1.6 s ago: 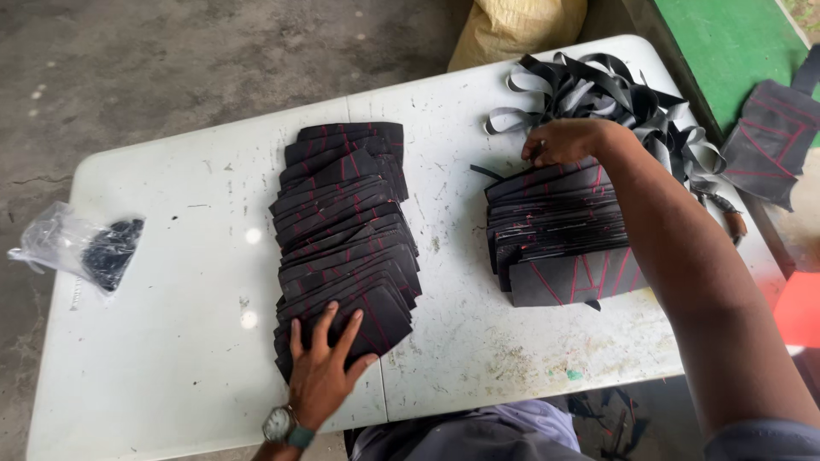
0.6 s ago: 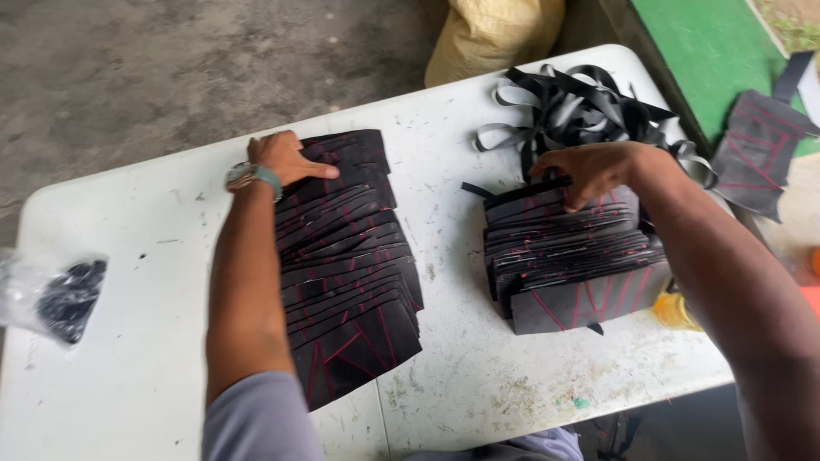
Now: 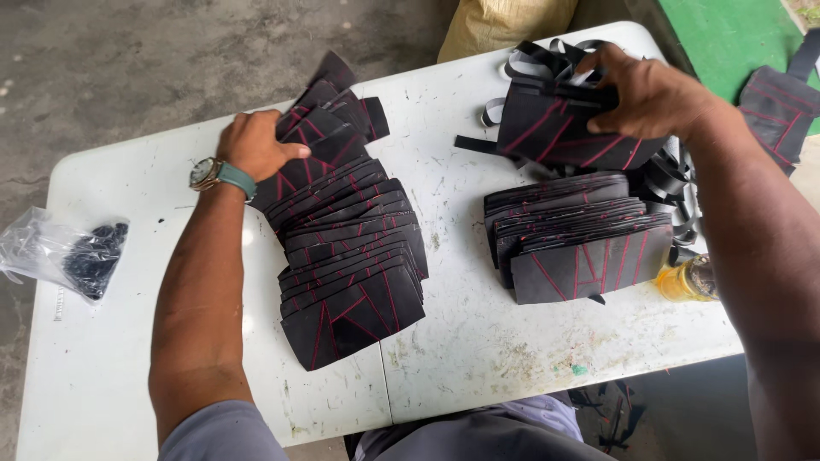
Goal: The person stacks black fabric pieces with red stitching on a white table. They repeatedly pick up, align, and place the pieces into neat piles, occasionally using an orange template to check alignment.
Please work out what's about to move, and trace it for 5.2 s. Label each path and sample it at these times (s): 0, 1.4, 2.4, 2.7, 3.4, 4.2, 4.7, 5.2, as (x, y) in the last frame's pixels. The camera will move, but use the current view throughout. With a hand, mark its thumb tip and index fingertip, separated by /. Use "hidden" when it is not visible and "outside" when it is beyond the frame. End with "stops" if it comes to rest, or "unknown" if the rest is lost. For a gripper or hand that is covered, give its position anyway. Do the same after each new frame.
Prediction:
black red-stitched panel with zipper: hidden (354, 361) (389, 439) (374, 406) (384, 406) (383, 411) (384, 406) (376, 406)
black red-stitched panel with plain orange back: (577, 131) (546, 316) (541, 334) (523, 374) (532, 373) stops
stack of black red-stitched panels: (340, 218) (382, 428) stops
stack of black red-stitched panels: (577, 118) (553, 266) (569, 307) stops
left hand: (307, 152)/(278, 132) (368, 401)/(346, 338) (417, 386)/(427, 360) (415, 390)/(398, 348) (440, 439)/(434, 388) (448, 433)/(432, 386) (450, 428)/(433, 381) (436, 439)/(425, 381)
right hand: (588, 128)/(579, 64) (580, 244)/(575, 210) (530, 349)/(508, 326) (528, 371)/(529, 331) (502, 438)/(481, 406) (501, 436)/(478, 416) (497, 434)/(463, 415) (501, 434)/(483, 402)

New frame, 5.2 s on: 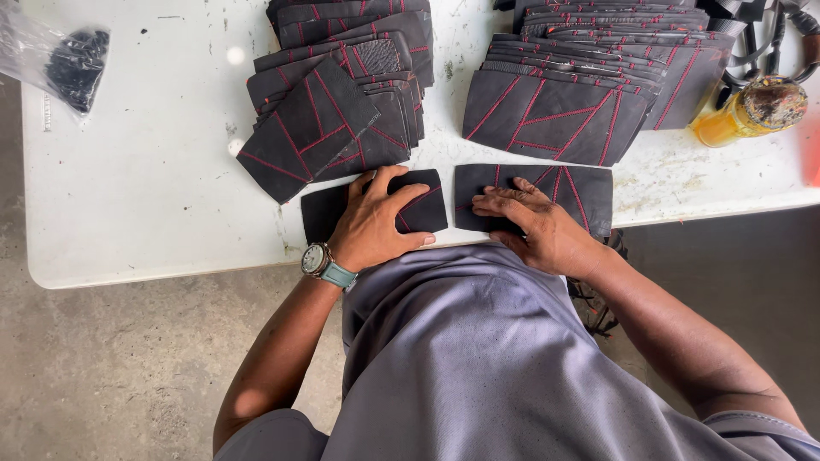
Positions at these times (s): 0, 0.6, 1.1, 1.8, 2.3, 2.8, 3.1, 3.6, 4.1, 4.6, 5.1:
black red-stitched panel with zipper: (374, 207) (380, 205) (378, 190) (380, 191) (400, 100) (402, 118) (410, 149) (392, 163) (403, 204) (426, 189) (416, 196)
black red-stitched panel with plain orange back: (533, 200) (541, 200) (540, 170) (585, 185) (573, 157) (560, 133) (549, 133) (604, 132) (578, 183) stops
left hand: (430, 244)/(425, 191) (415, 241)/(413, 181) (395, 230)/(392, 173) (311, 151)/(392, 114) (321, 76)/(380, 46) (321, 79)/(379, 55) (332, 96)/(394, 84) (362, 188)/(342, 74) (402, 267)/(395, 133) (455, 225)/(424, 156) (449, 239)/(416, 159)
right hand: (494, 239)/(479, 206) (494, 252)/(487, 177) (561, 186)/(582, 129) (633, 155)/(685, 98) (623, 143)/(668, 88) (618, 124)/(666, 68) (604, 121)/(645, 66) (667, 122)/(774, 26) (541, 199)/(508, 188) (500, 263)/(475, 210) (520, 223)/(531, 154)

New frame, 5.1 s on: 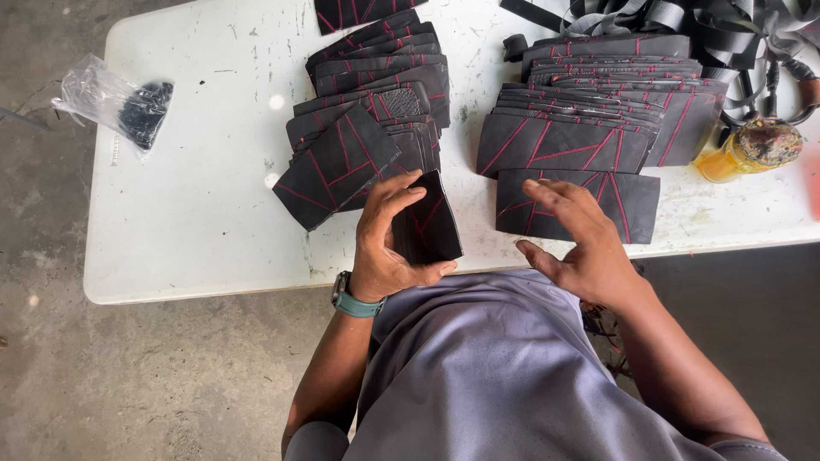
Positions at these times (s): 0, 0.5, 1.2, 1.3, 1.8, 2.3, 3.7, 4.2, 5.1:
black red-stitched panel with zipper: (423, 220) (403, 240) (398, 235) (396, 234) (397, 237) (389, 238) (389, 238) (398, 237) (448, 249)
black red-stitched panel with plain orange back: (578, 206) (578, 206) (578, 206) (578, 206) (568, 210) (550, 200) (636, 223) (572, 236) (581, 240)
left hand: (455, 261)/(423, 188) (452, 272)/(455, 229) (451, 247)/(446, 238) (450, 246)/(445, 237) (452, 254)/(446, 248) (501, 221)/(490, 167) (529, 243)/(522, 204) (438, 276)/(421, 211) (471, 305)/(429, 220)
right hand: (522, 248)/(529, 184) (527, 248)/(514, 215) (493, 274)/(477, 222) (488, 290)/(458, 253) (510, 248)/(519, 171) (565, 212)/(561, 195) (631, 225)/(688, 175) (530, 277)/(539, 189) (534, 402)/(506, 316)

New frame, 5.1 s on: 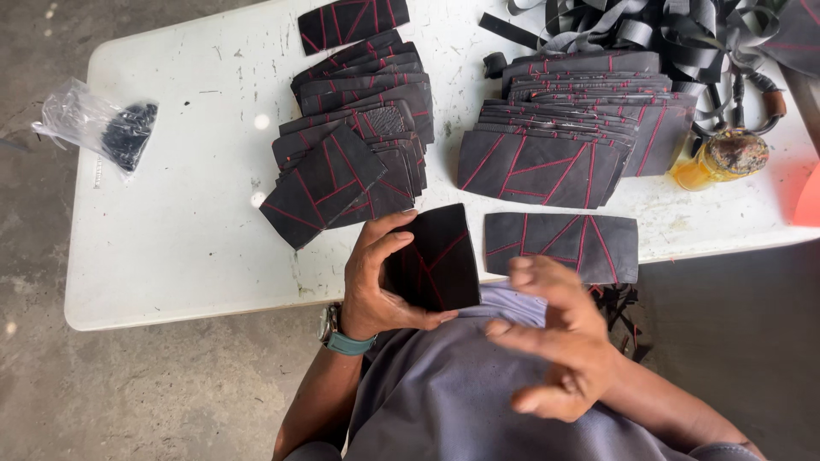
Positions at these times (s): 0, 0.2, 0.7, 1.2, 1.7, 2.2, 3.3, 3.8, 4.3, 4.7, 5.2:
black red-stitched panel with zipper: (429, 259) (423, 265) (385, 250) (388, 251) (390, 250) (392, 249) (389, 252) (393, 251) (393, 249) (393, 249) (390, 241)
black red-stitched panel with plain orange back: (560, 247) (560, 247) (546, 249) (545, 244) (535, 238) (532, 238) (529, 242) (531, 246) (526, 244) (525, 236) (523, 230)
black red-stitched panel with zipper: (323, 184) (323, 184) (323, 184) (323, 184) (323, 184) (323, 184) (323, 184) (323, 184) (344, 172) (370, 167) (370, 167)
left hand: (456, 312)/(410, 231) (452, 311)/(415, 232) (441, 284)/(437, 239) (444, 283)/(443, 235) (445, 280)/(443, 236) (449, 280)/(445, 238) (450, 273)/(441, 215) (460, 271)/(470, 194) (349, 222)/(289, 165) (394, 232)/(373, 188) (425, 271)/(456, 261)
right hand: (516, 409)/(487, 325) (497, 391)/(484, 325) (503, 287)/(493, 251) (492, 281)/(485, 254) (488, 279)/(479, 263) (482, 277)/(472, 262) (498, 285)/(480, 237) (488, 286)/(474, 228) (556, 280)/(553, 212) (556, 274)/(558, 216) (554, 269)/(558, 214)

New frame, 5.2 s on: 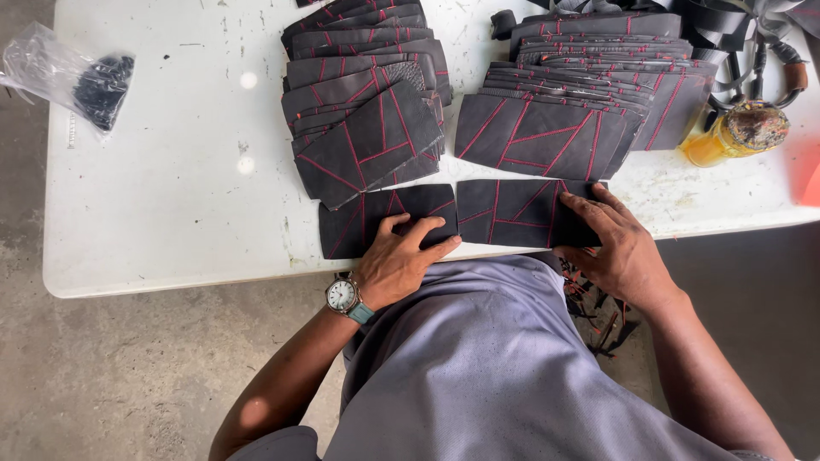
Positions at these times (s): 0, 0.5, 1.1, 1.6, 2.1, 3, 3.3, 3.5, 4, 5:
black red-stitched panel with zipper: (388, 220) (390, 224) (390, 224) (388, 223) (353, 231) (131, 241) stops
black red-stitched panel with plain orange back: (529, 213) (537, 220) (540, 216) (529, 215) (482, 228) (256, 200) (240, 206) stops
black red-stitched panel with zipper: (368, 143) (373, 142) (392, 104) (382, 131) (382, 131) (382, 131) (370, 138) (370, 131) (359, 85) (377, 178)
black red-stitched panel with plain orange back: (538, 137) (538, 137) (538, 137) (538, 137) (538, 137) (538, 137) (528, 138) (528, 134) (557, 76) (550, 180)
stack of black red-stitched panels: (364, 77) (365, 78) (380, 43) (355, 70) stops
left hand: (423, 253)/(456, 243) (369, 192)/(326, 125) (388, 152)/(335, 76) (428, 247)/(456, 237) (457, 250)/(452, 207) (253, 220)/(229, 181) (379, 191)/(389, 120) (385, 170)/(401, 107) (321, 74)/(325, 61) (377, 200)/(390, 186)
right hand: (557, 253)/(566, 196) (561, 257)/(568, 200) (560, 254)/(568, 195) (555, 253)/(569, 189) (521, 259)/(529, 199) (501, 226)/(504, 182) (517, 188)/(511, 129) (529, 177)/(508, 115) (614, 103)/(607, 62) (587, 207)/(573, 195)

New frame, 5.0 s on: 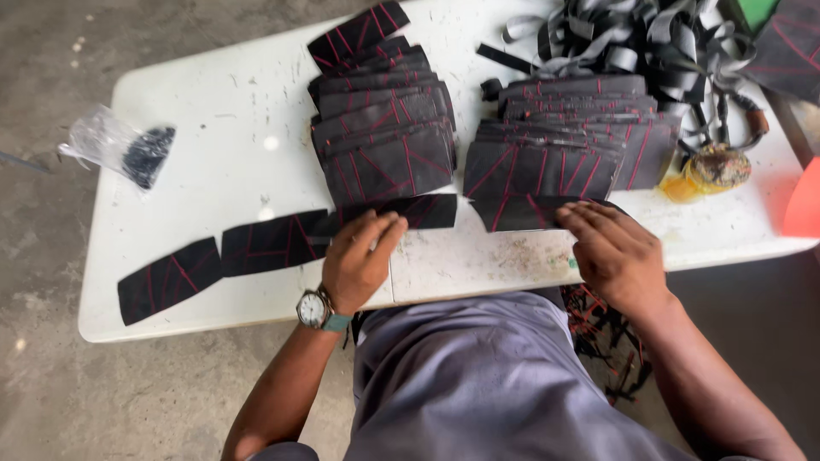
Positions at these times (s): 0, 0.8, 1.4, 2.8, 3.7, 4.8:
black red-stitched panel with zipper: (388, 215) (393, 246) (387, 246) (393, 253) (395, 250) (400, 249)
black red-stitched panel with plain orange back: (545, 213) (535, 238) stops
left hand: (388, 236)/(399, 223) (435, 270)/(398, 220) (435, 268)/(401, 220) (443, 281)/(440, 247) (440, 280)/(441, 248) (460, 260)/(450, 240)
right hand: (580, 236)/(567, 226) (475, 300)/(471, 233) (496, 278)/(492, 243) (489, 281)/(475, 261) (494, 280)/(473, 266) (485, 269)/(469, 265)

